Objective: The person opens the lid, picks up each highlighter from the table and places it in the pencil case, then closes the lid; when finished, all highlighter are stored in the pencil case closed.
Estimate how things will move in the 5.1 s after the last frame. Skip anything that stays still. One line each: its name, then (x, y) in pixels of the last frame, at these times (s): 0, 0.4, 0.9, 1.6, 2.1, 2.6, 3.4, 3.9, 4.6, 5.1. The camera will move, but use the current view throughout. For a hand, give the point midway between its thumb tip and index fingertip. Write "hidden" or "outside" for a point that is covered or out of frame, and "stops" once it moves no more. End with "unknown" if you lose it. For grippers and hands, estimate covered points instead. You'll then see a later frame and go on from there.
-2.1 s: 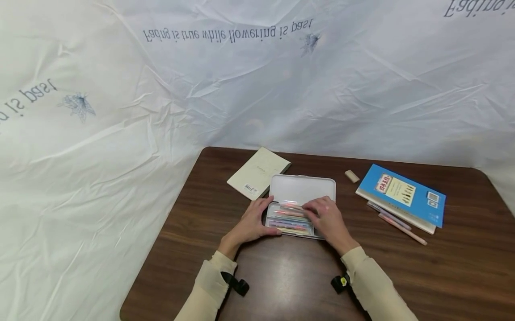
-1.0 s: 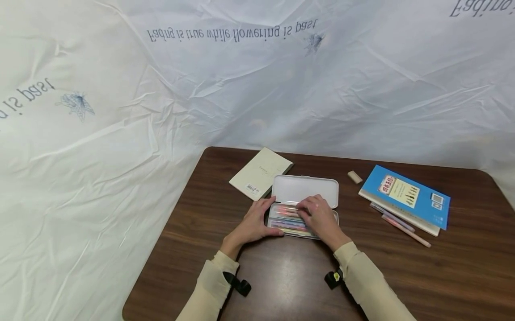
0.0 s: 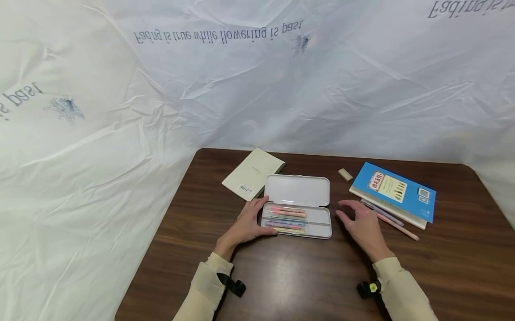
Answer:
pastel pink highlighter: (397, 226) (397, 226) (397, 226) (395, 226) (396, 225) (392, 223) (351, 214) (314, 209) (292, 209) (290, 208)
right hand: (342, 210) (381, 219) (406, 226) (413, 231) (412, 233) (407, 229) (359, 214) (322, 210) (298, 210) (297, 210)

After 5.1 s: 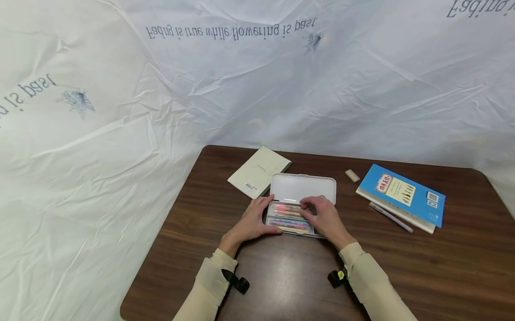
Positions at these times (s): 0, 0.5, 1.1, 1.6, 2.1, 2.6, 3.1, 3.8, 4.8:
pastel purple highlighter: (391, 218) (391, 218) (391, 218) (391, 218) (392, 217) (392, 217) (392, 217) (382, 212) (318, 204)
right hand: (302, 210) (304, 209) (353, 210) (399, 219) (402, 222) (403, 222) (403, 222) (391, 215) (324, 207)

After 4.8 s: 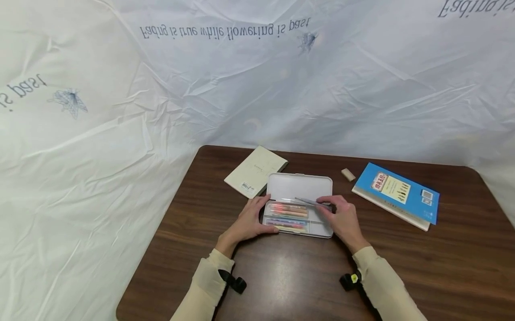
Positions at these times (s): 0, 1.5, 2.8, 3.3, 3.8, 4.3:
white hinged pencil case: (299, 205) (299, 205) (299, 206) (300, 212) (297, 218) (299, 219)
pastel purple highlighter: (315, 203) (291, 213) (290, 214) (290, 214) hidden hidden
right hand: (320, 206) (294, 214) (330, 182) (335, 201) (328, 222) (324, 220)

